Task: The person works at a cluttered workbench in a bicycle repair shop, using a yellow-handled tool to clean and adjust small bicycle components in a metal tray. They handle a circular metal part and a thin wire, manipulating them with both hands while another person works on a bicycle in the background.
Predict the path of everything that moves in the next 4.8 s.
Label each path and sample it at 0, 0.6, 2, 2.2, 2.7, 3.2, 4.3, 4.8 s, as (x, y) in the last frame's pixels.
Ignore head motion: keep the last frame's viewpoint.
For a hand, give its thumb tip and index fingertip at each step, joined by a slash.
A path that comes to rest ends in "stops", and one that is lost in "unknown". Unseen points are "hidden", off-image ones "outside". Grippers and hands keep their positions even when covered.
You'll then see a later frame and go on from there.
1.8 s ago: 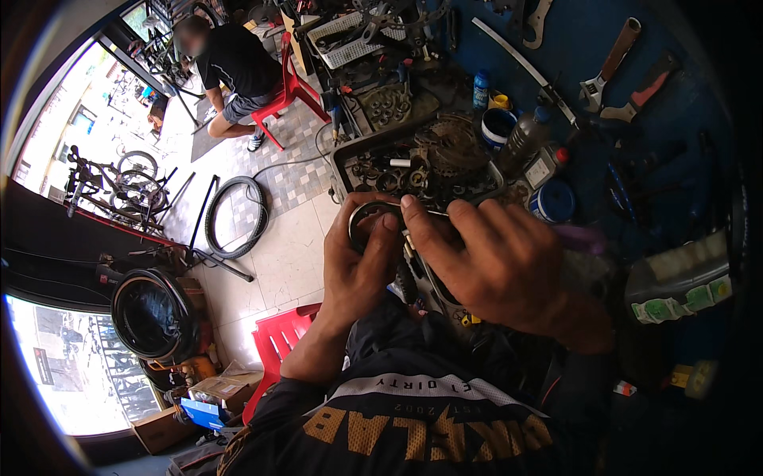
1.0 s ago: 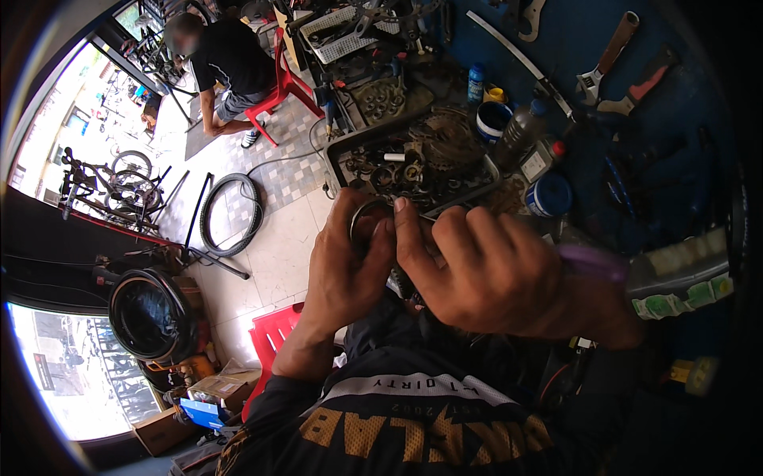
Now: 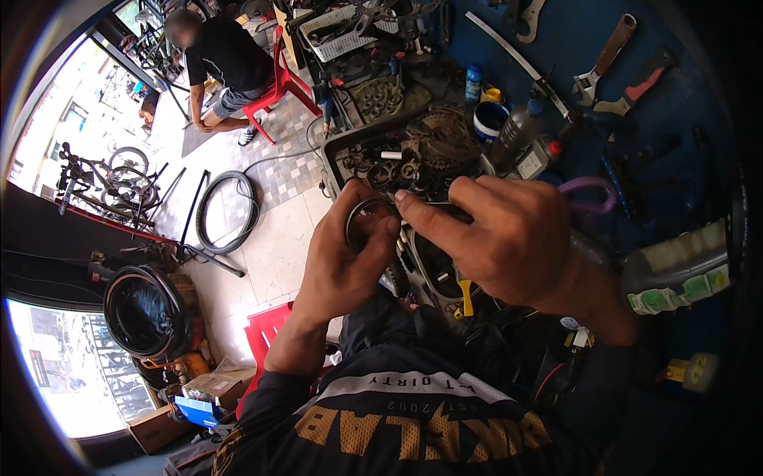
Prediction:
metal bearing ring with green seal: (371, 223) (375, 228) (372, 208) (373, 206) (370, 206) (374, 209) (365, 208) (370, 215)
purple-handled scissors: (582, 196) (565, 168) (419, 203) (411, 209) (409, 208) (406, 208) (419, 196) (576, 238)
left hand: (393, 219)/(386, 215) (401, 221)/(392, 219) (384, 192)/(397, 182) (384, 192)/(396, 178) (379, 190)/(390, 179) (381, 194)/(388, 179) (374, 192)/(388, 184) (380, 197)/(394, 189)
right hand: (440, 227)/(422, 205) (442, 221)/(415, 206) (437, 220)/(423, 188) (422, 224)/(413, 198) (413, 219)/(406, 197) (417, 219)/(409, 200) (429, 207)/(426, 182) (446, 228)/(417, 197)

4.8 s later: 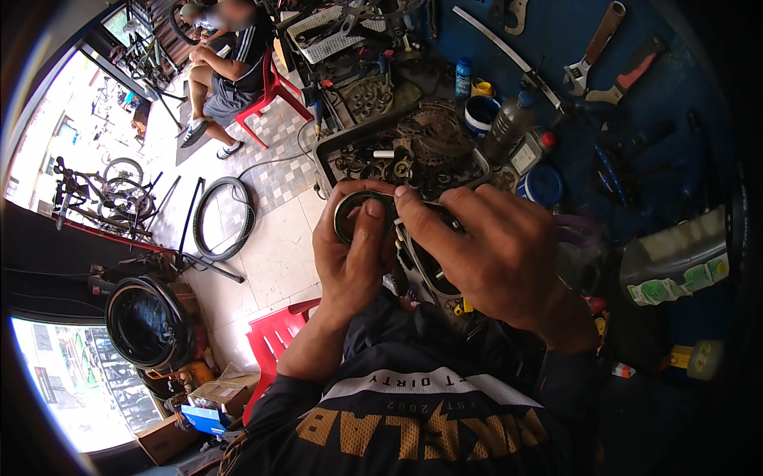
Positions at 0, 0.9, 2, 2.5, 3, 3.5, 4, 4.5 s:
metal bearing ring with green seal: (362, 217) (364, 217) (377, 214) (373, 228) stops
purple-handled scissors: (572, 231) (577, 238) (592, 240) (572, 172) (555, 161) (571, 172) (611, 223) (608, 237)
left hand: (371, 198)/(385, 189) (374, 199)/(381, 188) (391, 206)/(384, 201) (401, 219)/(393, 223) (405, 230)/(399, 230) (401, 226)/(404, 220) (401, 220)/(395, 212) (394, 221)/(388, 214)
right hand: (439, 226)/(408, 197) (425, 227)/(413, 210) (428, 232)/(429, 216) (447, 219)/(420, 202) (446, 224)/(417, 210) (455, 224)/(425, 200) (465, 238)/(429, 204) (450, 236)/(421, 212)

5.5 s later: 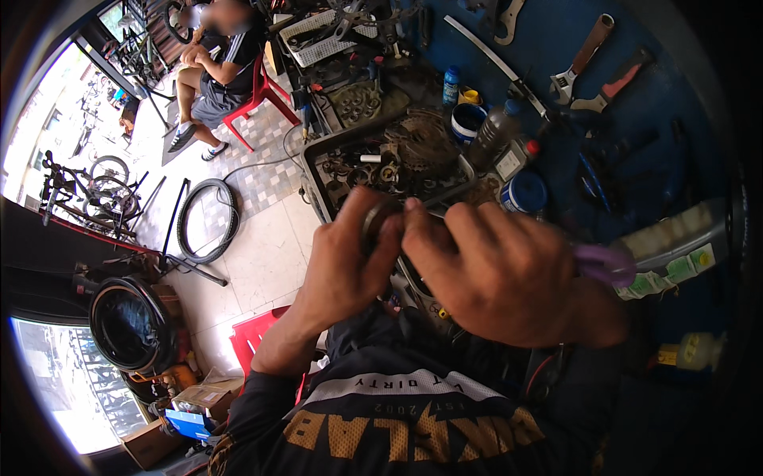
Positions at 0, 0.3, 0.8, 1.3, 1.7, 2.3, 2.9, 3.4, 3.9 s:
metal bearing ring with green seal: (381, 223) (387, 229) (376, 235) (374, 236) (374, 237) (386, 227) (402, 218) (412, 215) (405, 213)
purple-handled scissors: (600, 262) (600, 229) (577, 173) (556, 157) (542, 159) (544, 173) (531, 189) (541, 209) (543, 220)
left hand: (396, 224)/(389, 205) (393, 233)/(388, 211) (396, 240)/(391, 226) (399, 242)/(394, 244) (400, 244)/(400, 242) (407, 226)/(404, 227) (410, 221)/(407, 225) (397, 198)/(408, 217) (387, 195)/(402, 212)
right hand: (433, 240)/(437, 224) (445, 235)/(426, 219) (448, 230)/(427, 221) (442, 237)/(421, 224) (435, 235)/(414, 225) (438, 227)/(427, 213) (421, 219)/(439, 206) (428, 224)/(448, 219) (438, 231)/(455, 223)

